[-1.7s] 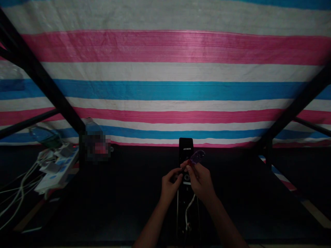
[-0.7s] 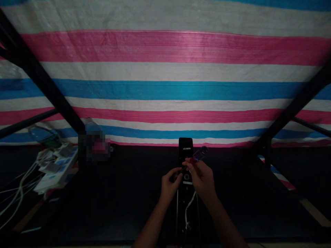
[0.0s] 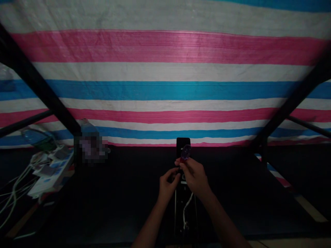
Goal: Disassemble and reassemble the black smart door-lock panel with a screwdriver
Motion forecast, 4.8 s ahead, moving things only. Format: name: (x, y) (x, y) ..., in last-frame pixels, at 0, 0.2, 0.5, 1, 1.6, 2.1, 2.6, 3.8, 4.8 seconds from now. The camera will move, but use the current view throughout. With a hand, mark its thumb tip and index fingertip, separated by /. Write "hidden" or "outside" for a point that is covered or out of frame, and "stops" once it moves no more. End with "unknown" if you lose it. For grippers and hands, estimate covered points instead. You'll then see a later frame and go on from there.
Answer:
screwdriver with purple and red handle: (184, 156) (184, 159) (186, 160) (183, 159) (186, 161) (186, 161) (185, 161) (190, 161) (237, 172)
right hand: (182, 164)/(176, 163) (179, 166)/(176, 166) (179, 166)/(176, 166) (179, 166)/(174, 165) (179, 167)/(177, 166) (180, 168)/(176, 166) (181, 167)/(176, 164) (184, 167)/(178, 164) (230, 175)/(230, 173)

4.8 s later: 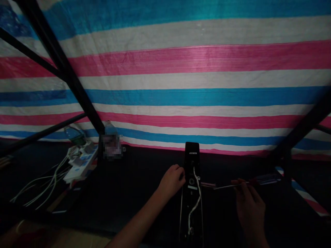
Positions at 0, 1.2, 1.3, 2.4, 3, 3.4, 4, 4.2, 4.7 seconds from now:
screwdriver with purple and red handle: (249, 183) hidden hidden (235, 186) stops

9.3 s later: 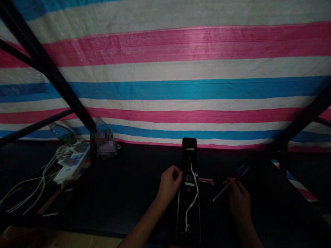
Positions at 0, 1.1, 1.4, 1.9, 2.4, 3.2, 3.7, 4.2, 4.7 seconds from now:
left hand: (181, 172)/(180, 176) (154, 176)/(155, 174) (154, 176)/(156, 175) (145, 173)/(147, 171) (145, 173)/(146, 172) (144, 173)/(146, 172) (144, 174)/(145, 174) stops

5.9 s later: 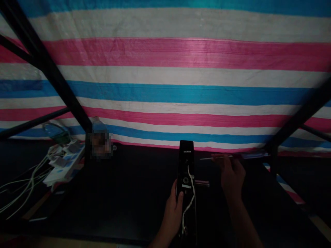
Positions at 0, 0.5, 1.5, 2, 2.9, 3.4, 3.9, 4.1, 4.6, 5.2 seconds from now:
screwdriver with purple and red handle: (234, 156) (207, 131) (200, 126) (202, 126) (199, 127) (199, 126) (198, 127) (196, 127) (198, 127) (199, 126)
right hand: (225, 155)/(221, 157) (201, 133)/(198, 136) (197, 130)/(194, 132) (198, 129)/(196, 131) (194, 130)/(194, 129) (194, 128)/(194, 128) (193, 128)/(194, 129) (192, 129)/(196, 132) stops

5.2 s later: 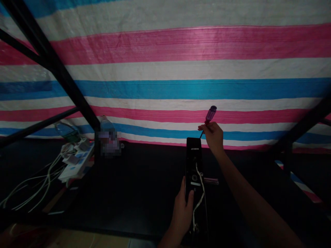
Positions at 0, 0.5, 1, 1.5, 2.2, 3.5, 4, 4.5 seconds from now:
screwdriver with purple and red handle: (207, 123) (205, 122) (206, 122) (208, 122) (221, 146) (229, 189) stops
left hand: (191, 190)/(186, 177) (191, 190)/(186, 177) (191, 190)/(186, 177) (191, 190)/(186, 177) (183, 182)/(184, 176) (151, 177)/(150, 179) stops
right hand: (202, 125)/(205, 127) (202, 125)/(201, 127) (203, 125)/(203, 127) (205, 125)/(202, 126) (215, 148)/(214, 149) (228, 192)/(230, 195) (230, 192)/(232, 194) (232, 193)/(234, 196)

